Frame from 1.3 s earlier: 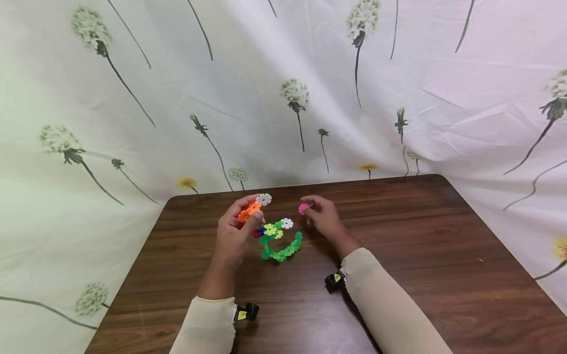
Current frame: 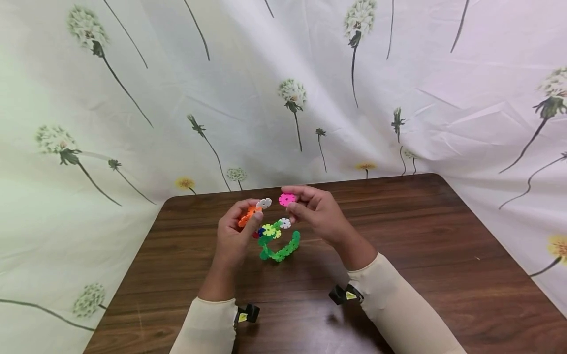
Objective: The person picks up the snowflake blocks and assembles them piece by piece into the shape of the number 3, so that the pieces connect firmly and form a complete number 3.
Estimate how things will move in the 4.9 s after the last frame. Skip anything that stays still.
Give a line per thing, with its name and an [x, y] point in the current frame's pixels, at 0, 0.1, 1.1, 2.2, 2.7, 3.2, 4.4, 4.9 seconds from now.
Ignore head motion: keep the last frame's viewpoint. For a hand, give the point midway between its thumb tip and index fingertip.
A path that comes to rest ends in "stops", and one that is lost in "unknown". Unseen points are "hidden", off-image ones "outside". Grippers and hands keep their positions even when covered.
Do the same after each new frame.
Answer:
pink snowflake block: [287, 200] [287, 199] [284, 204] [285, 208] [286, 209] [281, 205] [273, 204] [264, 203]
left hand: [249, 208] [250, 209] [256, 213] [263, 216] [265, 217] [258, 215] [251, 213] [243, 212]
right hand: [274, 199] [273, 200] [270, 203] [270, 210] [269, 212] [270, 204] [284, 201] [276, 214]

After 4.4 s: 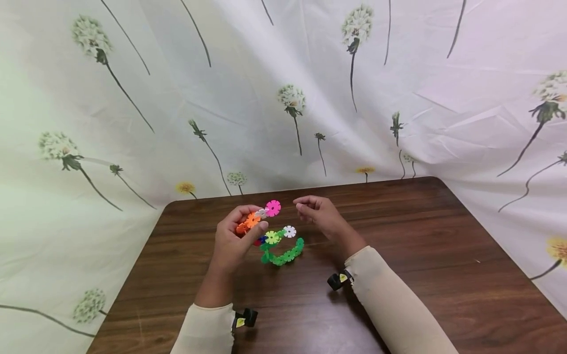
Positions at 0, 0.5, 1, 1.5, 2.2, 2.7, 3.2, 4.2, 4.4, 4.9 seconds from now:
multicolored snowflake block assembly: [270, 237] [265, 239] [261, 239] [246, 240] [240, 242] [240, 242] [240, 243] [246, 241] [251, 240] [261, 239]
pink snowflake block: [273, 207] [265, 207] [260, 207] [240, 205] [234, 205] [234, 206] [235, 207] [241, 205] [247, 205] [258, 203]
yellow snowflake block: hidden hidden hidden [277, 238] [276, 238] [278, 238] [278, 238] [283, 233] [287, 229] [289, 225]
left hand: [251, 217] [243, 216] [239, 216] [221, 214] [215, 214] [214, 215] [216, 215] [223, 212] [228, 212] [239, 210]
right hand: [284, 204] [276, 218] [271, 228] [265, 234] [264, 238] [267, 238] [266, 237] [270, 230] [273, 228] [279, 223]

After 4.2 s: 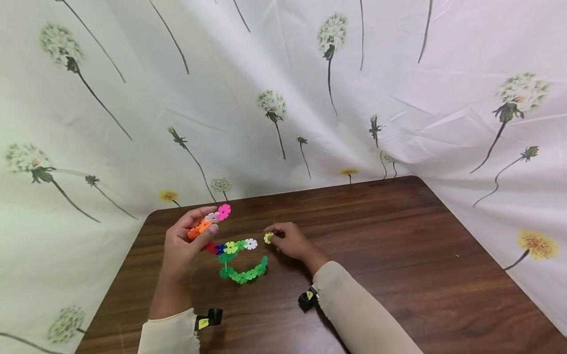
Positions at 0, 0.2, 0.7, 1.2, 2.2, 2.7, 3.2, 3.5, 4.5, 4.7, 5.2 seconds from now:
multicolored snowflake block assembly: [229, 248] [234, 246] [245, 245] [252, 240] [265, 242] [270, 243] stops
pink snowflake block: [223, 211] [229, 211] [240, 208] [248, 202] [270, 207] [277, 211] stops
yellow snowflake block: [268, 237] [272, 233] [273, 229] [282, 216] [290, 205] stops
left hand: [205, 219] [209, 219] [222, 216] [229, 210] [250, 214] [258, 217] stops
right hand: [255, 235] [258, 232] [263, 227] [271, 215] [277, 206] [282, 207] [283, 210] [282, 211] [280, 217] stops

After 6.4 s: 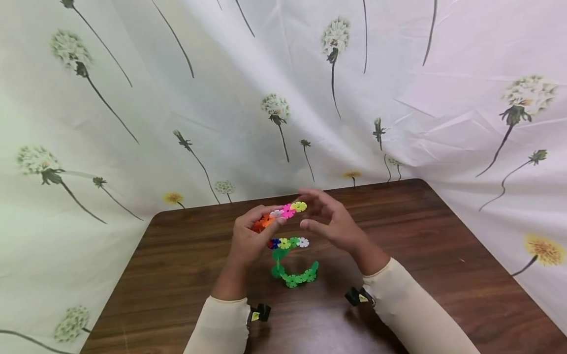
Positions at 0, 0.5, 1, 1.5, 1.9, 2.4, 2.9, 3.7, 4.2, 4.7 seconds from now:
multicolored snowflake block assembly: [283, 243] [284, 243] [288, 240] [294, 248] [293, 247] [291, 245] [290, 248] stops
pink snowflake block: [288, 210] [289, 211] [295, 206] [301, 205] [304, 203] [303, 205] [302, 209] [303, 214] [304, 219] [304, 220]
yellow snowflake block: [299, 206] [301, 206] [306, 201] [310, 199] [313, 198] [311, 202] [310, 207] [310, 213] [311, 218] [311, 219]
left hand: [271, 215] [269, 209] [269, 233] [270, 236] [268, 235] [267, 232] [266, 236] [270, 238] stops
right hand: [286, 208] [284, 211] [290, 204] [296, 201] [299, 199] [301, 201] [301, 208] [301, 214] [302, 218] [302, 220]

